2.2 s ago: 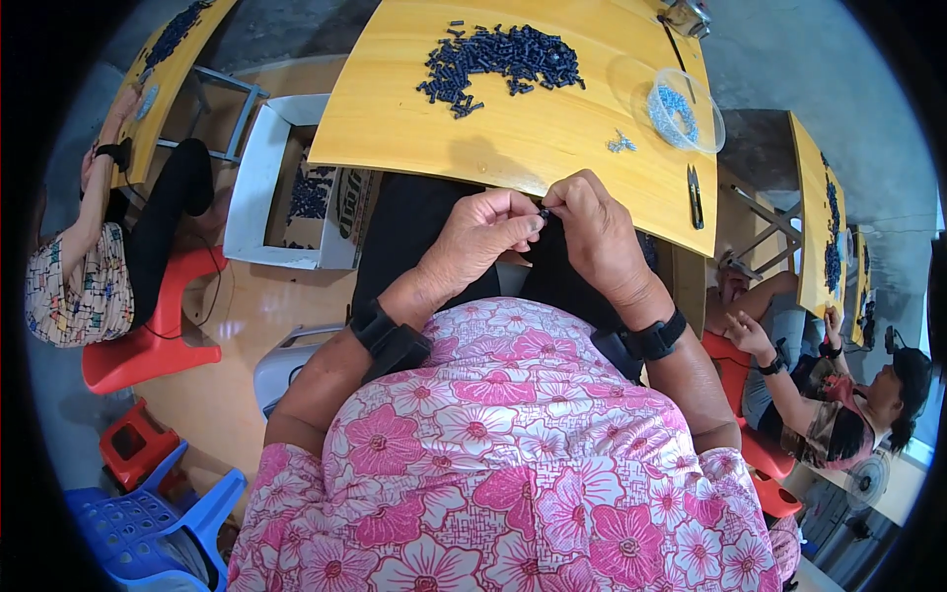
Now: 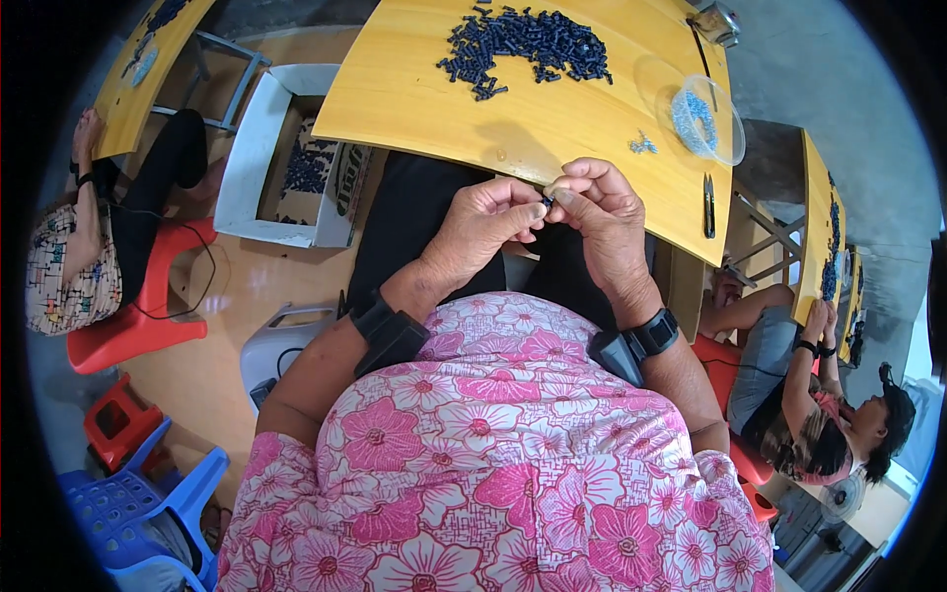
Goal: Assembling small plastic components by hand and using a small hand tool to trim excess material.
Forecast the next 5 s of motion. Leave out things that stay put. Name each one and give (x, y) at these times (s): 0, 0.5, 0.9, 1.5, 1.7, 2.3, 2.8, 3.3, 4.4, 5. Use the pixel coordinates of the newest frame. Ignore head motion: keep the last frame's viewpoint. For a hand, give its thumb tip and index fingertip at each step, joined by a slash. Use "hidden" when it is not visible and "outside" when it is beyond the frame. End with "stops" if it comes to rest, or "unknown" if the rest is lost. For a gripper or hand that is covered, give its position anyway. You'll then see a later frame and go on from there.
small dark blue plastic tube piece: (546, 203) (547, 205) (539, 206) (531, 197) (525, 197) (532, 191) (535, 191) (534, 195) (619, 239) (627, 247)
small dark blue plastic cap piece: hidden hidden hidden hidden hidden hidden (505, 97) hidden (680, 223) (661, 248)
right hand: (564, 193)/(565, 172) (561, 199)/(559, 176) (551, 205)/(547, 180) (544, 204)/(539, 193) (540, 208)/(533, 198) (525, 106)/(525, 96) (515, 109)/(513, 104) (536, 146)/(540, 137) (680, 233)/(688, 213) (670, 255)/(683, 240)

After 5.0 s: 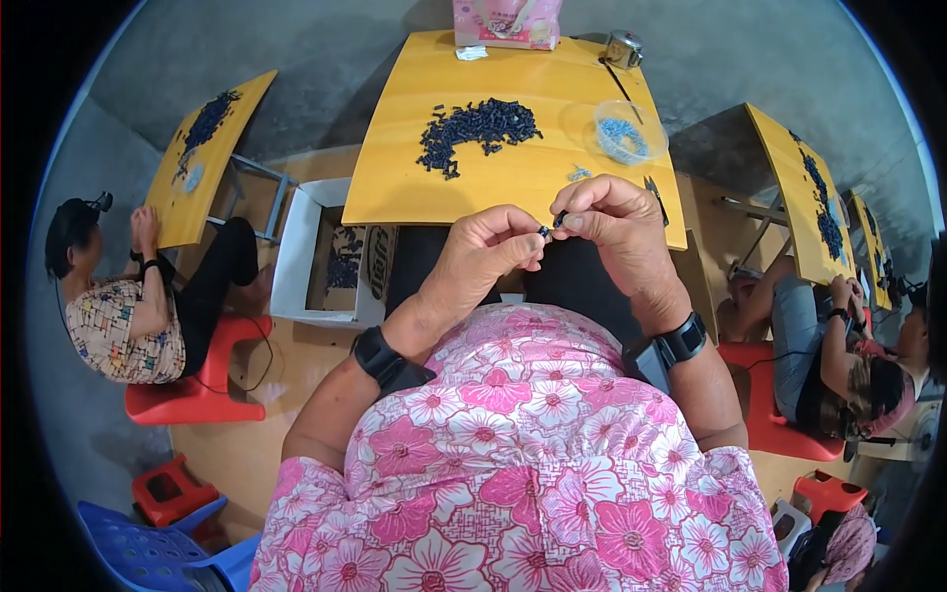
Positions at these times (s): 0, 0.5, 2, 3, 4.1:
small dark blue plastic cap piece: (559, 219) (549, 219) (537, 219) stops
left hand: (537, 241)/(543, 243) (535, 238)/(540, 239) (521, 235)/(521, 236) stops
right hand: (572, 222)/(570, 206) (564, 220)/(562, 213) (547, 223)/(537, 203) (544, 225)/(534, 208) (550, 214)/(539, 197)

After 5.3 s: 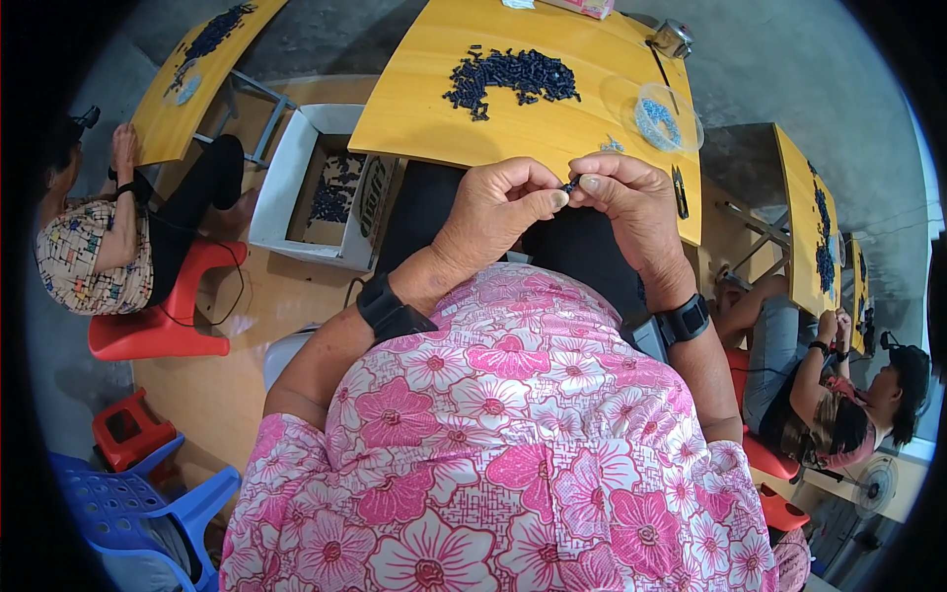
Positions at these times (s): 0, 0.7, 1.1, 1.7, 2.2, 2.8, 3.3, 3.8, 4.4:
right hand: (588, 182)/(576, 167) (589, 181)/(575, 167) (586, 184)/(573, 169) (582, 183)/(572, 173) (584, 183)/(578, 185) (572, 177)/(565, 185) (573, 170)/(565, 181) (579, 172)/(575, 180) (578, 170)/(574, 180)

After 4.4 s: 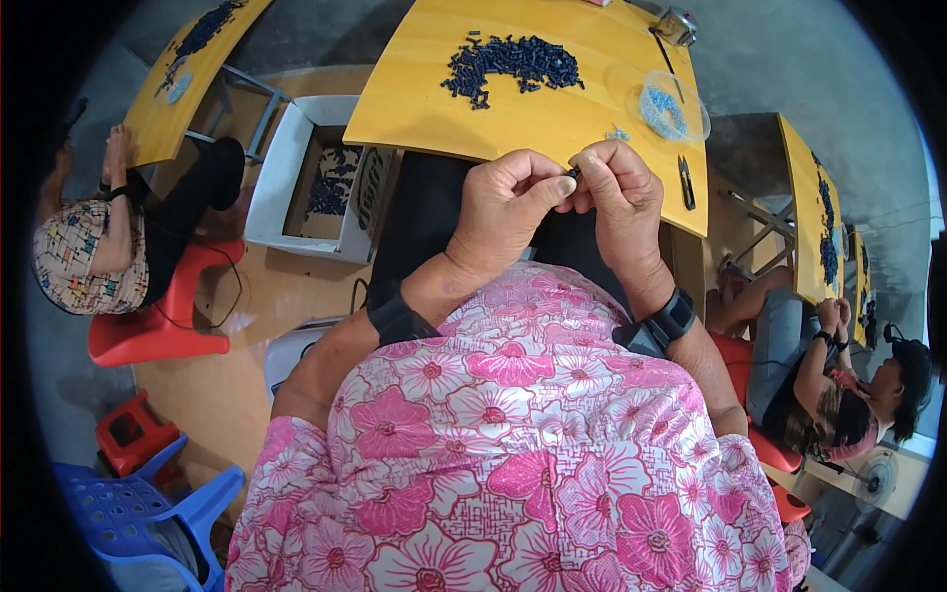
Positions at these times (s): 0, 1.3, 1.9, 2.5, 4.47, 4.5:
left hand: (567, 183)/(568, 187) (560, 191)/(555, 183) (557, 181)/(548, 172) (552, 186)/(552, 176) stops
right hand: (585, 162)/(580, 172) (592, 175)/(583, 168) (584, 174)/(575, 173) (593, 178)/(587, 166) stops

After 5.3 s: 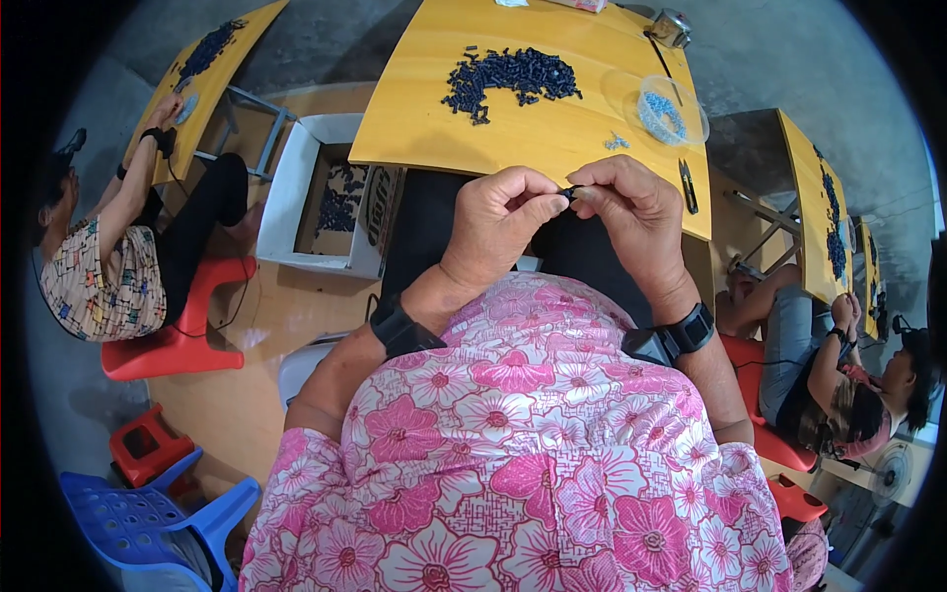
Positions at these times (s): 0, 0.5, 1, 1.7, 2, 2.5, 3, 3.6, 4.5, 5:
left hand: (559, 202)/(555, 201) (560, 197)/(557, 195) (556, 196)/(553, 191) (562, 203)/(557, 197) (559, 209)/(558, 205) (551, 200)/(548, 199) (556, 198)/(558, 199) (552, 194)/(547, 194) (536, 181)/(550, 197) (533, 177)/(551, 196)
right hand: (584, 202)/(579, 182) (588, 188)/(576, 174) (586, 186)/(573, 179) (587, 188)/(577, 186) (583, 195)/(575, 195) (575, 189)/(568, 186) (574, 185)/(567, 182) stops

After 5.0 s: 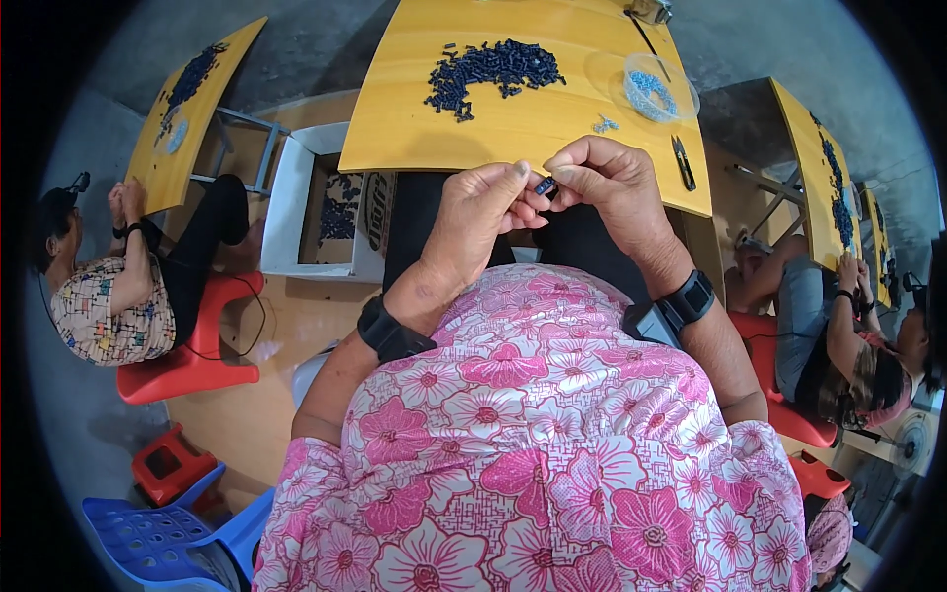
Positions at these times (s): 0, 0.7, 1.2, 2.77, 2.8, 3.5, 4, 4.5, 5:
small dark blue plastic tube piece: (543, 186) (543, 182) (543, 179) (546, 175) (546, 175) (535, 164) (504, 118) (512, 135) (514, 133)
small dark blue plastic cap piece: (552, 192) (552, 182) (573, 159) (556, 169) (555, 168) (541, 184) (559, 147) stops
left hand: (517, 167)/(538, 185) (539, 192)/(542, 185) (538, 192)/(537, 181) (534, 191)/(534, 173) (534, 191)/(534, 172) (529, 174)/(531, 165) (499, 123)/(500, 120) (508, 135)/(508, 132) (507, 136)/(507, 133)
right hand: (559, 167)/(550, 168) (559, 170)/(551, 169) (584, 151)/(566, 152) (562, 174)/(546, 164) (562, 173)/(546, 164) (548, 169)/(541, 161) (565, 150)/(558, 141) stops

